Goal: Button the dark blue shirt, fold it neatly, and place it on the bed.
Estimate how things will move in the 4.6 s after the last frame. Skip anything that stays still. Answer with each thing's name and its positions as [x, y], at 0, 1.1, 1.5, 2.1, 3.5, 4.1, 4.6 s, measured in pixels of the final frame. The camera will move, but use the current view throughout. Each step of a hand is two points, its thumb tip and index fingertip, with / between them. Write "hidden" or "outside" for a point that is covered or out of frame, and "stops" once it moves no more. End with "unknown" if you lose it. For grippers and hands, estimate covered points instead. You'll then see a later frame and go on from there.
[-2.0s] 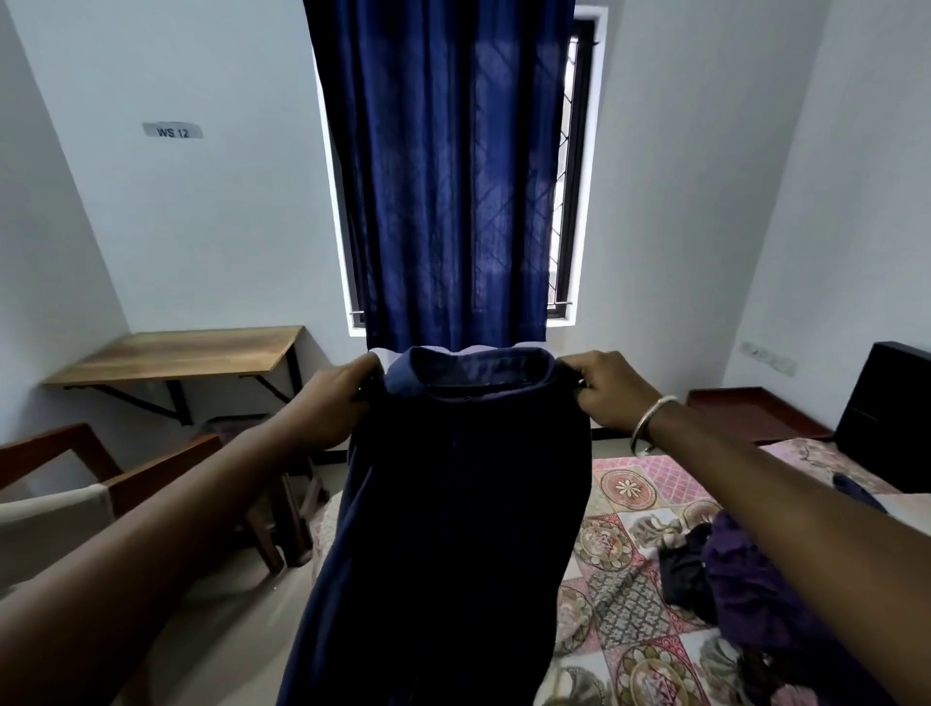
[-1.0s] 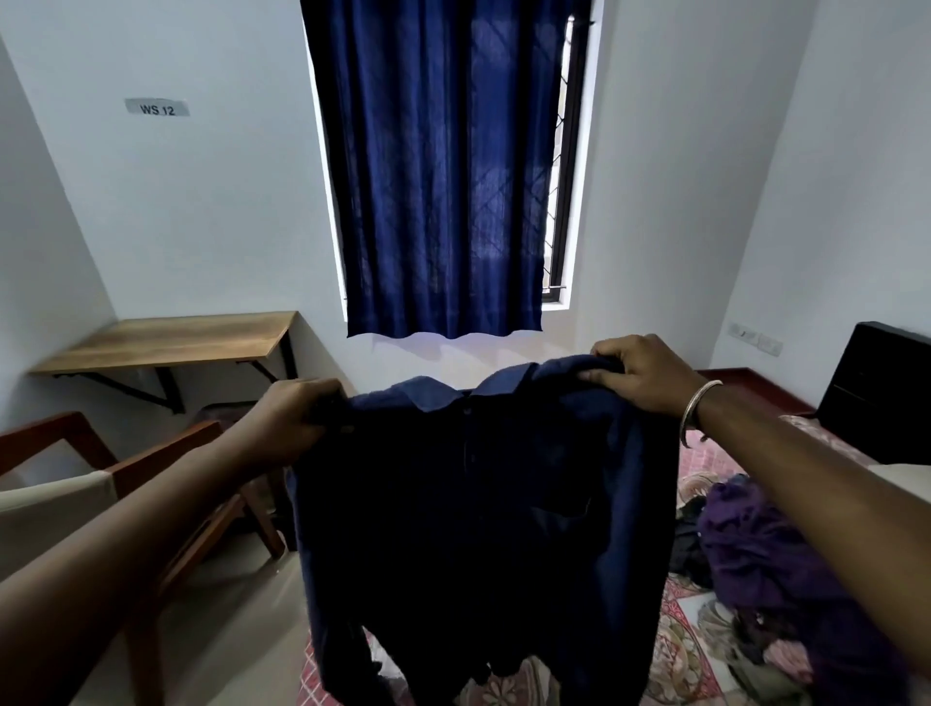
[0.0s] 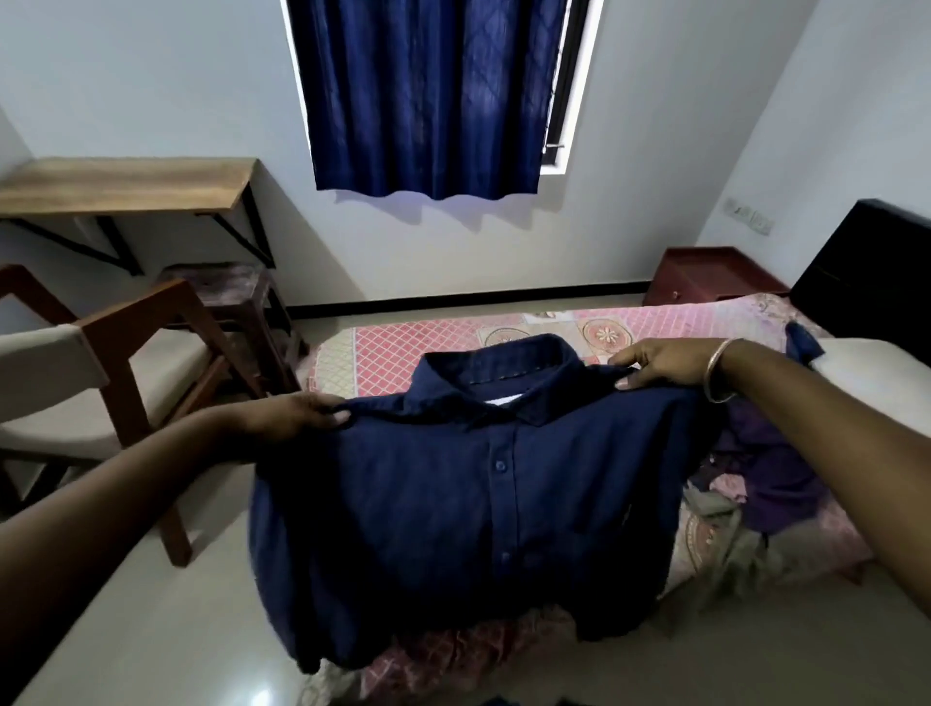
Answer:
dark blue button-up shirt: [487, 531] [494, 457] [465, 442] [454, 461] [472, 459] [493, 453] [509, 446]
left hand: [342, 407]/[341, 412] [413, 387]/[414, 387] [393, 382]/[394, 383] [417, 387]/[411, 391] [505, 436]/[495, 418] [586, 475]/[580, 483] [606, 460]/[614, 470]
right hand: [616, 396]/[594, 393] [539, 370]/[535, 368] [507, 364]/[499, 358] [473, 380]/[483, 383] [557, 430]/[570, 434] [587, 439]/[589, 438] [611, 443]/[610, 448]

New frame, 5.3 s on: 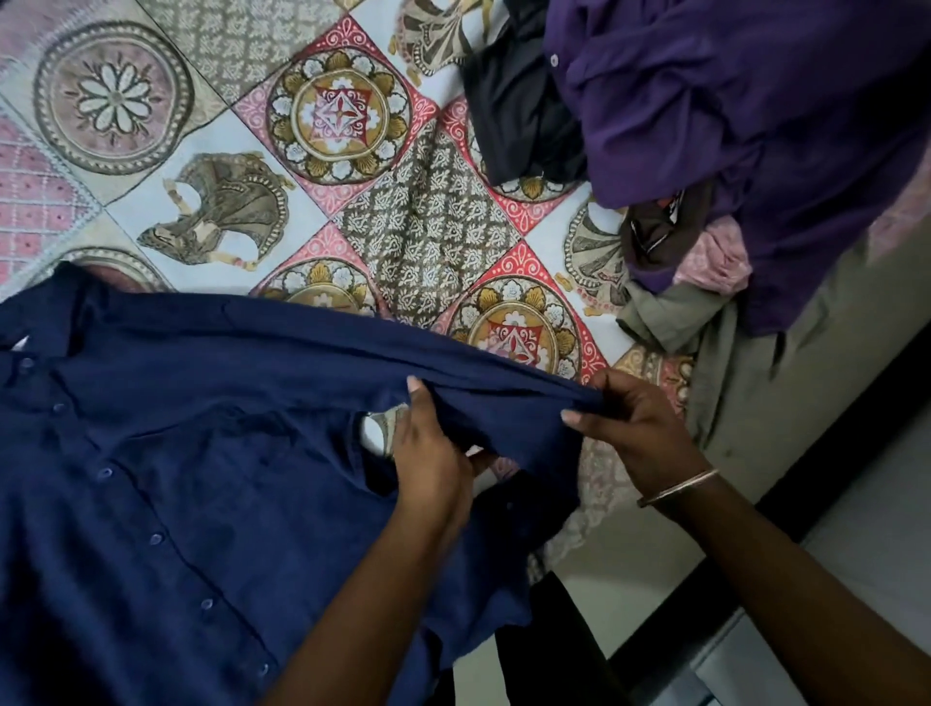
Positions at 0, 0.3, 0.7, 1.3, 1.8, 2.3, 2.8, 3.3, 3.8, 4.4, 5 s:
dark blue button-up shirt: [189, 517] [196, 522] [212, 515] [269, 495] [275, 503] [199, 537] [177, 574] [180, 577] [197, 584] [174, 594] [185, 581]
left hand: [406, 377]/[435, 377] [493, 389]/[505, 386] [523, 401]/[530, 395] [654, 420]/[636, 410] [668, 432]/[636, 435] [565, 516]/[579, 513] outside outside outside outside outside
right hand: [556, 417]/[581, 409] [578, 395]/[615, 398] [626, 390]/[662, 392] [666, 344]/[690, 363] [679, 346]/[703, 345] [584, 425]/[588, 429] [468, 546]/[488, 546] [539, 600]/[522, 596] [535, 594]/[528, 580] [195, 623]/[181, 568] outside/[37, 666]

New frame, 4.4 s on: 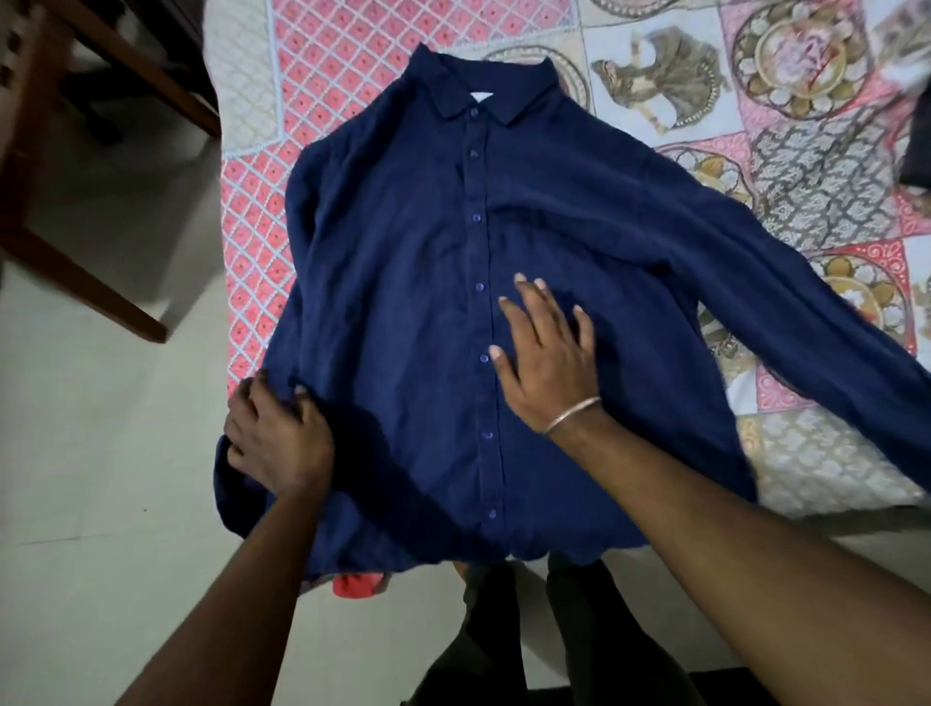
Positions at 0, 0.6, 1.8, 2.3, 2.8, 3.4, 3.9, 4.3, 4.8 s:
dark blue button-up shirt: [487, 320] [485, 321] [451, 318] [494, 324] [500, 330] [563, 333] [712, 311] [742, 321] [751, 339]
left hand: [299, 390]/[259, 372] [143, 374]/[153, 388] [390, 441]/[401, 414] [435, 518]/[411, 510] [530, 610]/[524, 571] [710, 552]/[695, 538] outside/[917, 460] [858, 385]/[822, 364] [765, 320]/[753, 323]
right hand: [498, 348]/[508, 304] [346, 372]/[353, 309] [406, 403]/[380, 412] [478, 450]/[475, 428] [477, 491]/[472, 477] [672, 459]/[666, 478] [896, 517]/[924, 456] outside outside

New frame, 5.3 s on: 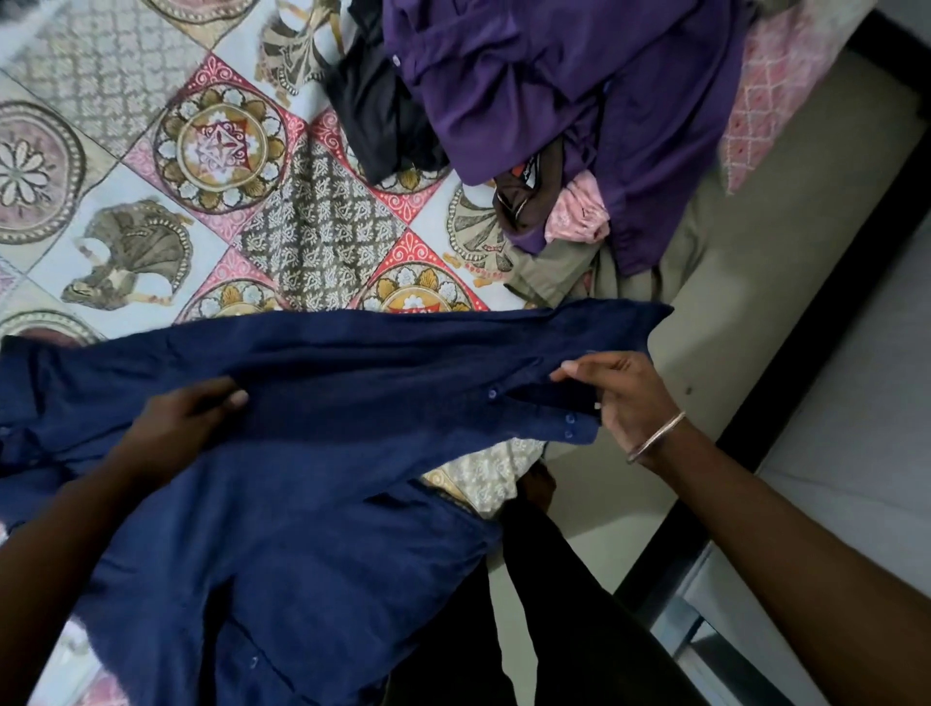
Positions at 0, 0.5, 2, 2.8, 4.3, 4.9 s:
dark blue button-up shirt: [255, 495] [279, 461] [296, 460] [270, 473] [244, 468] [247, 469]
left hand: [245, 399]/[256, 408] [314, 302]/[302, 320] [344, 314]/[338, 316] [256, 336]/[247, 347] [102, 312]/[108, 318] [143, 311]/[131, 298]
right hand: [560, 373]/[558, 378] [633, 333]/[615, 323] [665, 350]/[656, 325] [403, 338]/[405, 321] [431, 310]/[439, 310] [424, 307]/[438, 296]

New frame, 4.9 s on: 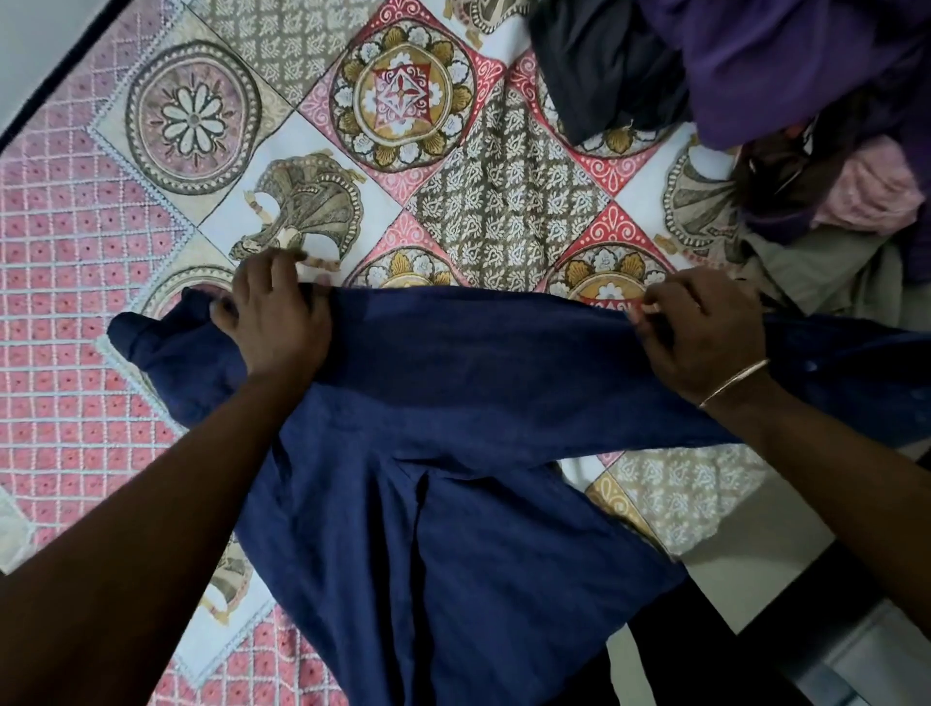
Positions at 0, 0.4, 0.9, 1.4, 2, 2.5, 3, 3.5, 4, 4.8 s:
dark blue button-up shirt: [415, 466] [421, 475] [403, 489] [412, 490] [428, 486] [421, 478] [414, 474] [393, 480] [396, 471] [408, 461]
left hand: [315, 276]/[301, 260] [396, 307]/[399, 266] [439, 492]/[418, 450] [444, 414]/[432, 409] [461, 381]/[437, 388] [410, 577]/[372, 588] [411, 643]/[401, 659] [414, 694]/[423, 693] outside outside
right hand: [639, 299]/[655, 287] [590, 377]/[597, 350] [402, 528]/[416, 540] [485, 582]/[514, 605] [634, 637]/[635, 641] [637, 577]/[640, 565] [603, 511]/[608, 509] [574, 545]/[606, 519] [621, 608]/[609, 552] [693, 647]/[669, 615]

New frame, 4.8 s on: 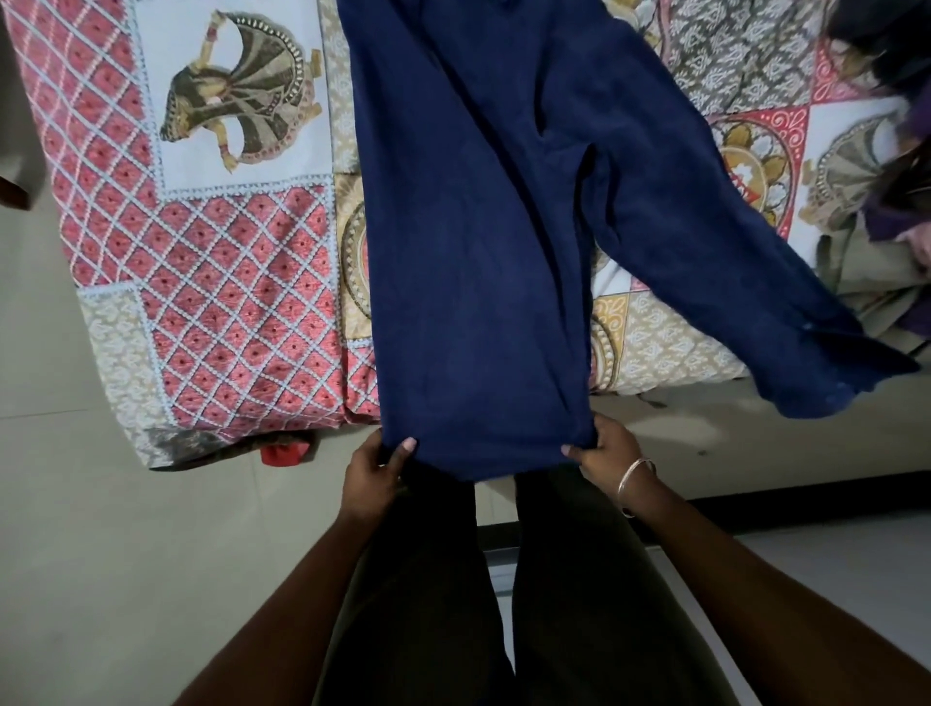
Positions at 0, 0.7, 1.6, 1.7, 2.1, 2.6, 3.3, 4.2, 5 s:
dark blue button-up shirt: [473, 182] [477, 174] [483, 170] [483, 169] [484, 178] [487, 166] [484, 159] [520, 150] [533, 153]
left hand: [415, 439]/[411, 434] [436, 213]/[401, 165] [433, 221]/[393, 175] [433, 221]/[392, 176] [434, 219]/[393, 180] [431, 218]/[393, 181] [438, 224]/[396, 181] [690, 332]/[703, 269] [746, 327]/[719, 308]
right hand: [562, 454]/[560, 429] [560, 153]/[586, 112] outside outside outside outside [512, 225]/[548, 171] [808, 320]/[839, 299] [826, 343]/[823, 331]

